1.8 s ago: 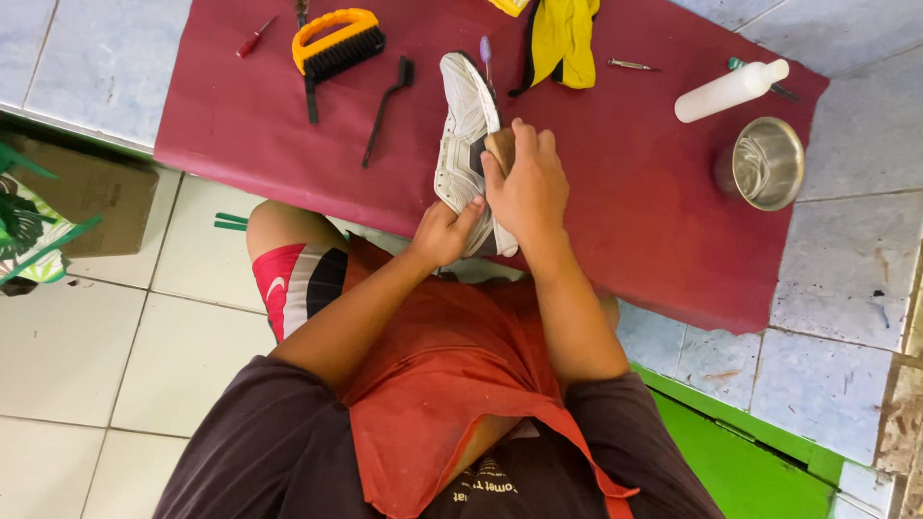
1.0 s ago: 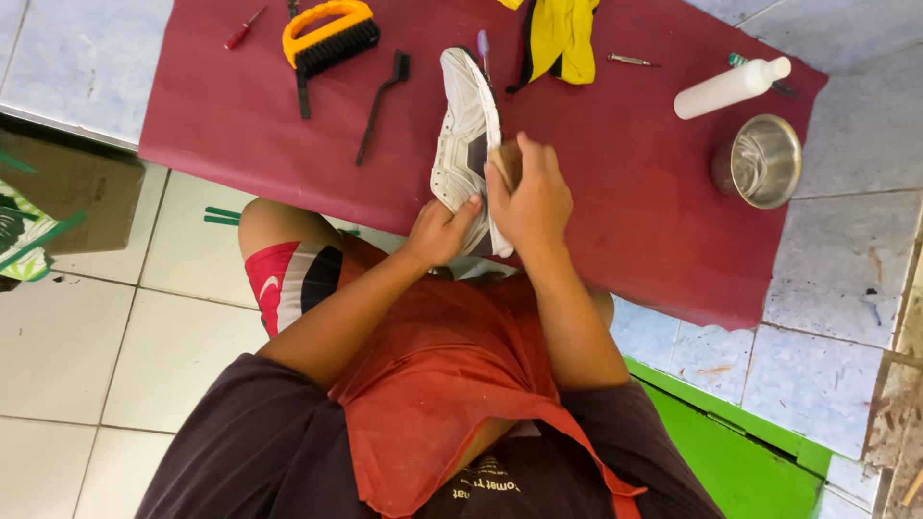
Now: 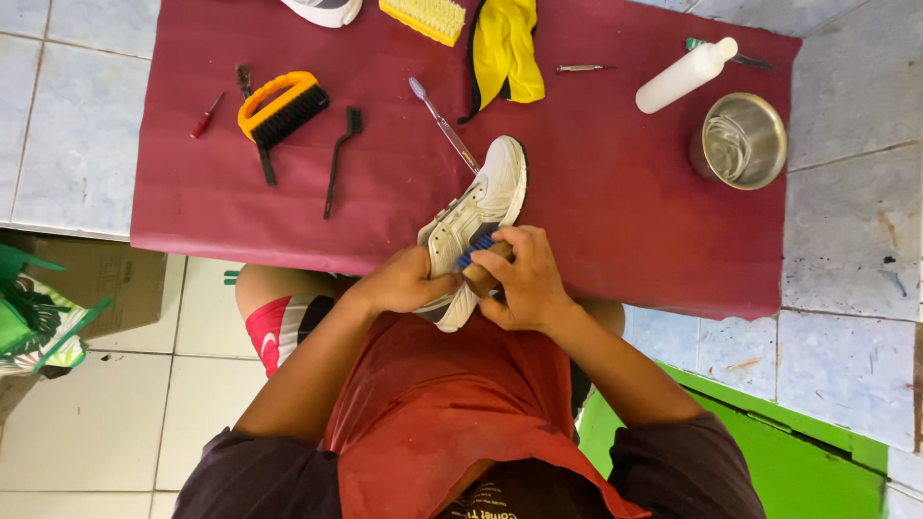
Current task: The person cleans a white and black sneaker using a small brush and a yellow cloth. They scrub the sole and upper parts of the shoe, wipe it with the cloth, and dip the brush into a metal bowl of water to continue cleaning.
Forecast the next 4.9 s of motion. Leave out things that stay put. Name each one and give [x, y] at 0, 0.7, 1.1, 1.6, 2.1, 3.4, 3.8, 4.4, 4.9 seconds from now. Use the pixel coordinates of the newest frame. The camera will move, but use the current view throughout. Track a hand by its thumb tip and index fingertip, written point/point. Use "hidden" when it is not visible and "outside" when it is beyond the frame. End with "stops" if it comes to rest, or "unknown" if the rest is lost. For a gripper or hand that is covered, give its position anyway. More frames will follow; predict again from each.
white and black sneaker: [476, 223] [470, 232] [461, 234] [464, 240] [466, 242] [324, 182] [326, 184] [357, 187] [354, 197]
wooden brush with blue bristles: [487, 261] [524, 192] [509, 208] [502, 243] [510, 199] [522, 211] [520, 241] [523, 227] [522, 233]
left hand: [470, 287]/[442, 294] [471, 286]/[447, 289] [466, 291]/[458, 283] [468, 300]/[462, 290] [468, 298]/[463, 290] [447, 231]/[450, 252] [439, 239]/[442, 270] [461, 237]/[460, 219] [465, 247]/[461, 230]
right hand: [479, 298]/[475, 261] [509, 204]/[514, 186] [492, 231]/[503, 216] [491, 276]/[493, 262] [499, 208]/[511, 197] [526, 227]/[536, 210] [524, 277]/[533, 236] [533, 255]/[538, 225] [519, 266]/[537, 233]

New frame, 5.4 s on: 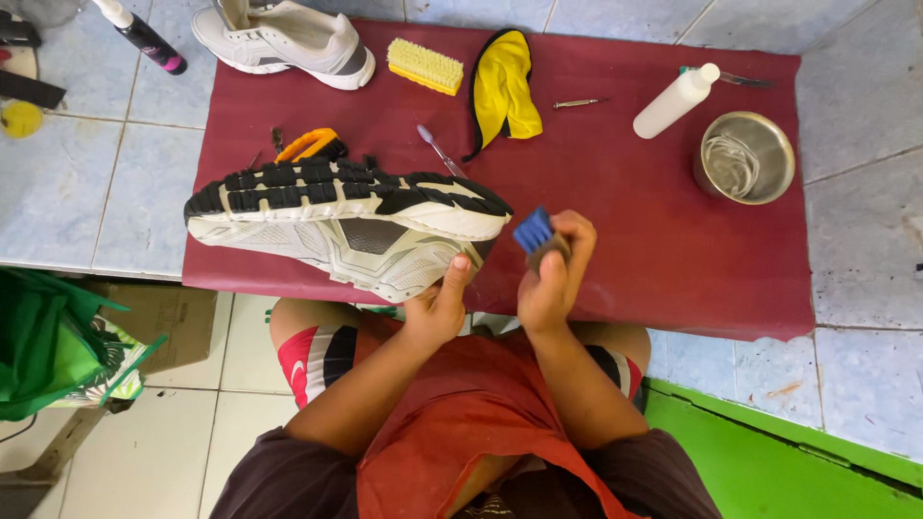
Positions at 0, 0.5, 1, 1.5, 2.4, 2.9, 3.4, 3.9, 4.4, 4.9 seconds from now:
white and black sneaker: [355, 228] [360, 242] [356, 237] [350, 243] [355, 246] [367, 240] [365, 216] [382, 220] [394, 220] [384, 225]
wooden brush with blue bristles: [541, 239] [531, 234] [532, 266] [539, 219] [543, 216] [504, 270] [549, 231] [544, 237] [518, 287] [542, 268]
left hand: [460, 260]/[458, 243] [473, 270]/[477, 259] [462, 267]/[468, 255] [463, 270]/[462, 257] [465, 273]/[463, 260] [479, 277]/[488, 273] [474, 273]/[486, 271] [494, 282]/[501, 285] [498, 295]/[508, 288] [505, 294]/[506, 292]
right hand: [557, 263]/[557, 237] [548, 258]/[549, 234] [536, 313]/[549, 269] [553, 233]/[563, 216] [536, 229]/[554, 214] [470, 304]/[501, 270] [520, 270]/[547, 235] [516, 270]/[545, 232] [487, 339]/[512, 295] [504, 322]/[543, 277]

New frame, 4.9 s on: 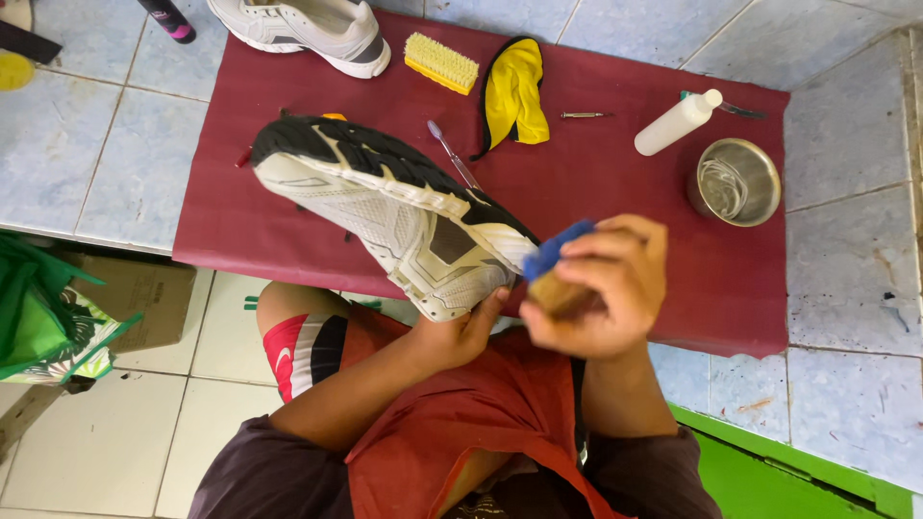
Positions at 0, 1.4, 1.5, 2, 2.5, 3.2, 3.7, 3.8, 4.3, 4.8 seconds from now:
white and black sneaker: [401, 215] [449, 200] [466, 185] [494, 180] [505, 191] [505, 190] [496, 192] [490, 190] [446, 195] [422, 200]
wooden brush with blue bristles: [560, 268] [578, 242] [541, 297] [558, 251] [531, 280] [531, 291] [539, 246] [547, 232] [567, 191] [539, 171]
left hand: [516, 293]/[515, 292] [513, 297]/[518, 299] [509, 298]/[511, 288] [488, 292]/[493, 282] [490, 294]/[503, 274] [487, 294]/[496, 271] [475, 289]/[487, 276] [481, 278]/[491, 265] [445, 266]/[455, 254] [438, 252]/[443, 241]
right hand: [519, 318]/[559, 278] [538, 285]/[574, 255] [510, 358]/[541, 309] [526, 277]/[559, 253] [499, 313]/[527, 282] [501, 321]/[532, 289] [513, 261]/[541, 243] [521, 244]/[550, 230] [606, 176]/[569, 179] [506, 184]/[543, 165]

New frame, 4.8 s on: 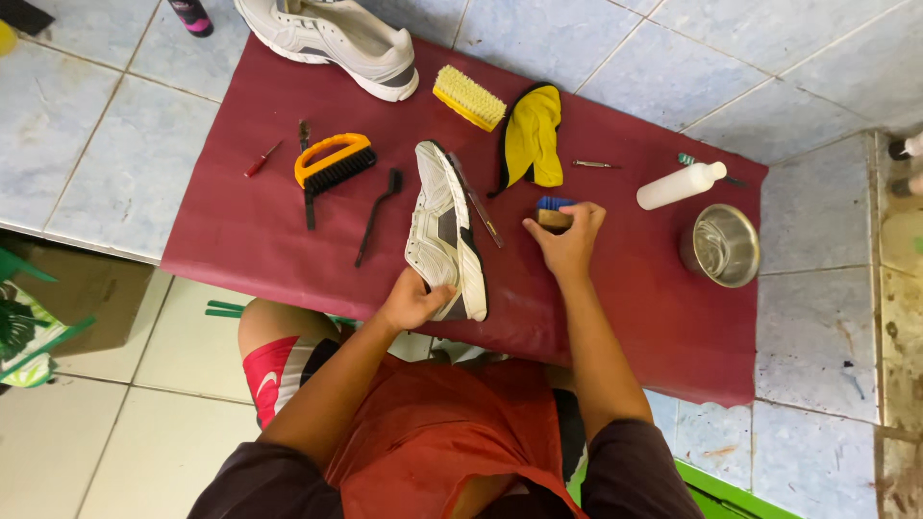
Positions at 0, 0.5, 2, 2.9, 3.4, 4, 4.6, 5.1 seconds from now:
yellow cloth with black trim: [531, 138] [525, 134] [483, 264] [489, 297] [449, 195] [473, 253] [496, 296] [561, 294]
left hand: [456, 288]/[460, 276] [454, 285]/[457, 276] [459, 283]/[451, 305] [459, 280]/[460, 294] [454, 277]/[467, 259] [458, 274]/[457, 288] [466, 320]/[446, 297] [473, 313]/[469, 300]
right hand: [525, 225]/[564, 212] [522, 182]/[549, 179] [460, 253]/[470, 235] [484, 311]/[497, 310] [456, 160]/[464, 157] [473, 253]/[495, 264] [487, 319]/[503, 332] [586, 308]/[589, 308]

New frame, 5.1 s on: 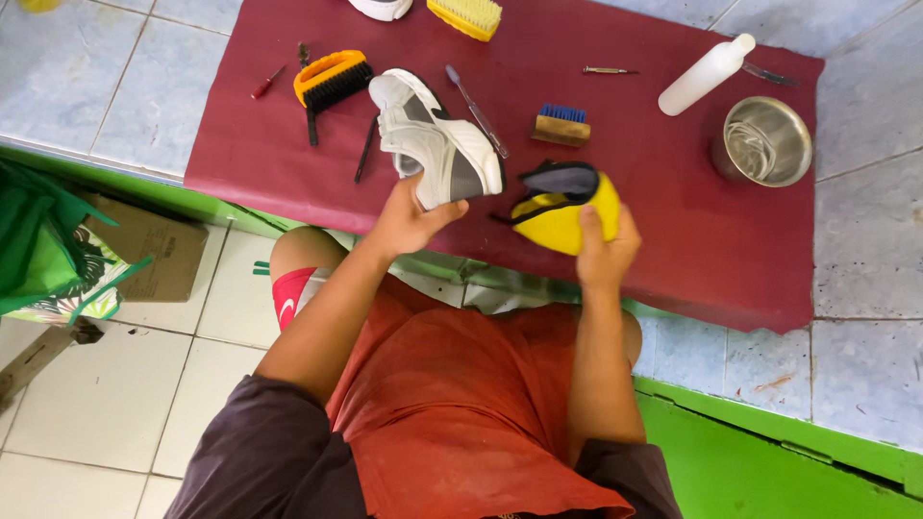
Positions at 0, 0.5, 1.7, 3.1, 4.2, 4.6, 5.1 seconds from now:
white and black sneaker: [436, 141] [437, 138] [453, 121] [463, 111] [461, 129] [468, 136] [458, 138]
wooden brush with blue bristles: [561, 125] [557, 128] [527, 246] [528, 259] [536, 232] [578, 202] [553, 219]
yellow cloth with black trim: [565, 208] [610, 165] stops
left hand: [465, 218]/[461, 205] [431, 149]/[443, 138] [514, 173]/[469, 181] [508, 176]/[461, 180] [506, 157]/[474, 184] [519, 159]/[480, 190] [506, 155]/[468, 189]
right hand: [590, 215]/[594, 216] [543, 151]/[573, 125] [501, 294]/[522, 194] [524, 311]/[523, 212] [511, 275]/[547, 205] [527, 248]/[600, 156] [519, 263]/[565, 188]

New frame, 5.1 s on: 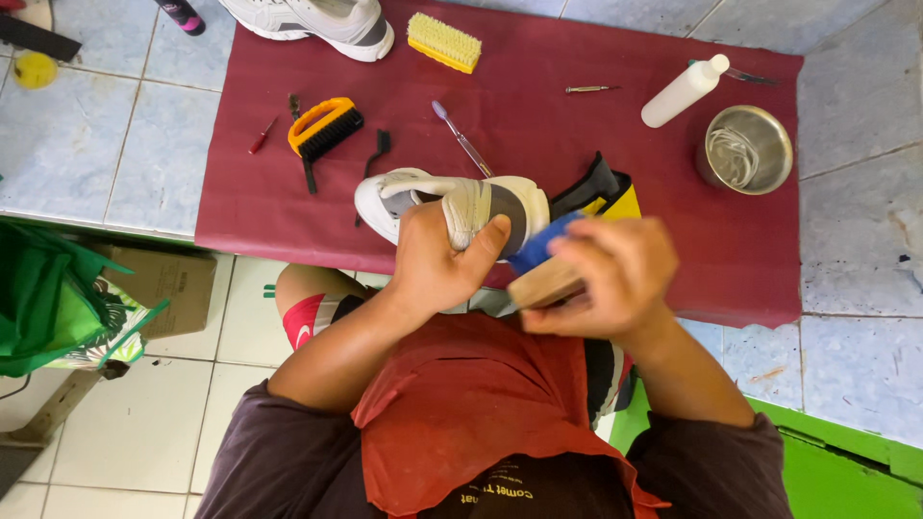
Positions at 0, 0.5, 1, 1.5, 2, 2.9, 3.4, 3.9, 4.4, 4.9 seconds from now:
white and black sneaker: [453, 209] [462, 211] [465, 215] [461, 215] [471, 214] [497, 216] [493, 205] [486, 211] [468, 207] [404, 204]
wooden brush with blue bristles: [548, 265] [514, 288] [507, 295] [544, 280] [569, 271] [536, 298] [560, 277] [599, 266] [626, 231] [546, 204]
left hand: [499, 222]/[466, 254] [501, 217]/[481, 251] [507, 217]/[472, 256] [503, 212]/[481, 256] [494, 210]/[470, 258] [493, 210]/[478, 256] [479, 206]/[473, 232] [518, 257]/[501, 276] [509, 279]/[484, 284] [471, 280]/[445, 280]
right hand: [520, 324]/[556, 253] [484, 331]/[512, 291] [477, 335]/[496, 299] [509, 336]/[555, 281] [521, 327]/[596, 264] [481, 351]/[574, 298] [495, 320]/[603, 279] [541, 319]/[638, 258] [583, 280]/[659, 217] [519, 242]/[568, 178]

